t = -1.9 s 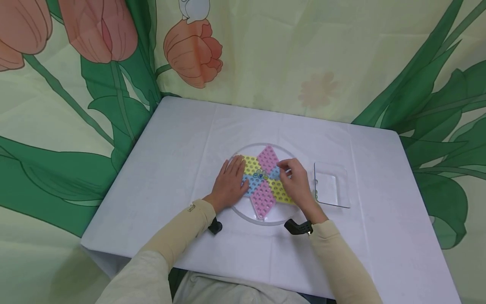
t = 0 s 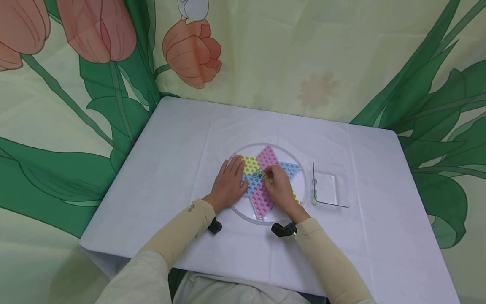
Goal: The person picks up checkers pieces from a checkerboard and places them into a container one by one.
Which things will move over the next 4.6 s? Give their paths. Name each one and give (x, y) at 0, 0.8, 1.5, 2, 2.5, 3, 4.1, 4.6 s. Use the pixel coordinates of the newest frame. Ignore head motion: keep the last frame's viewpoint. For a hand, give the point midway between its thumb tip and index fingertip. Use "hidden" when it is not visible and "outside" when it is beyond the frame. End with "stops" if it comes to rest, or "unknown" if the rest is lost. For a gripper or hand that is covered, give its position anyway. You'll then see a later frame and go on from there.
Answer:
green glass marble: (265, 177) (267, 174) (277, 169) (290, 163) (300, 163) (311, 162) (322, 175) (318, 178)
right hand: (267, 175) (269, 175) (279, 168) (294, 164) (303, 162) (315, 162) (327, 174) (324, 180)

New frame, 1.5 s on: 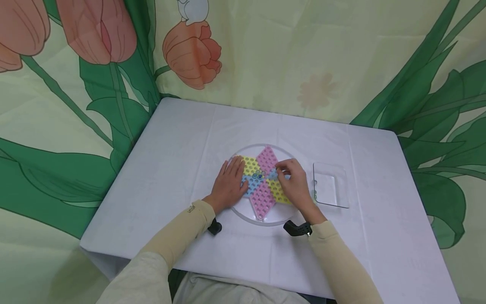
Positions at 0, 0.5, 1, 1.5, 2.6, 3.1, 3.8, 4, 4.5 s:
green glass marble: (277, 170) (290, 164) (300, 163) (311, 163) (322, 175) (318, 179) stops
right hand: (279, 169) (294, 164) (303, 163) (315, 163) (326, 175) (324, 181) (323, 183) (323, 181) (320, 168)

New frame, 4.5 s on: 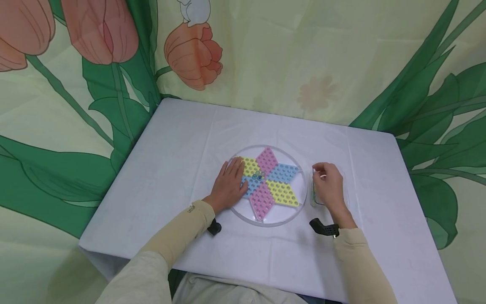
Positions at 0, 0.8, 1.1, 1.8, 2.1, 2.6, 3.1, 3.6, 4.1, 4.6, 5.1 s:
clear glass marble: (262, 173) (262, 173) (262, 173) (262, 173) (262, 173) (262, 173) (262, 173) (262, 173) (263, 172) (270, 169) (279, 167)
right hand: (319, 169) (300, 165) (293, 167) (280, 169) (275, 172) (266, 173) (265, 174) (265, 173) (265, 173) (273, 170) (283, 168)

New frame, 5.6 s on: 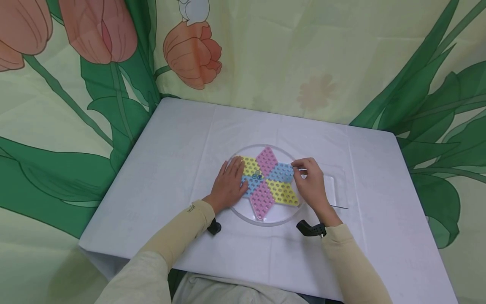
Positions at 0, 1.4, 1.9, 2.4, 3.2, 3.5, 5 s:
clear glass marble: (293, 165) (320, 173) (319, 177) (317, 180) hidden hidden (320, 187)
right hand: (297, 167) (324, 173) (323, 177) (323, 182) (325, 177) (324, 171) (290, 167)

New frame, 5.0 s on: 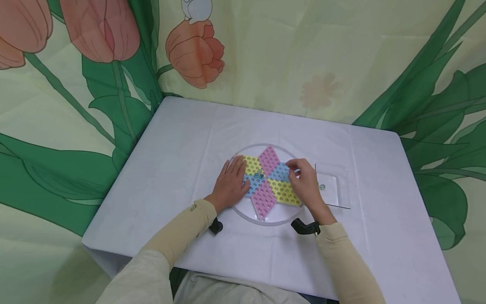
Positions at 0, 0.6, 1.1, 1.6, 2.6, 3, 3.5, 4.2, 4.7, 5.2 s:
dark glass marble: (262, 176) (262, 176) (262, 176) (262, 176) (262, 176) (262, 175) (262, 175) (265, 174) (271, 172) (276, 169)
right hand: (292, 167) (281, 169) (274, 174) (269, 175) (264, 176) (264, 176) (263, 175) (267, 174) (273, 172) (279, 170)

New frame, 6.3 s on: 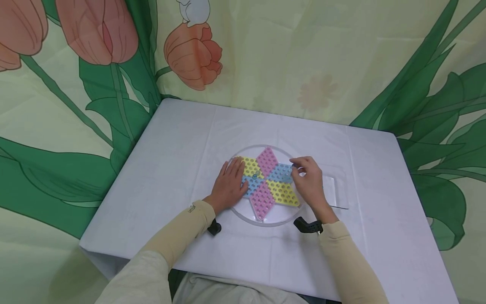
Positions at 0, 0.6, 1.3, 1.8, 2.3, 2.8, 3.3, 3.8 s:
dark glass marble: (293, 164) (305, 164) (319, 169) (327, 173) (327, 178) (325, 182) (322, 184) (321, 184)
right hand: (295, 165) (309, 165) (323, 169) (332, 175) (331, 179) (328, 184) (325, 187) (324, 188)

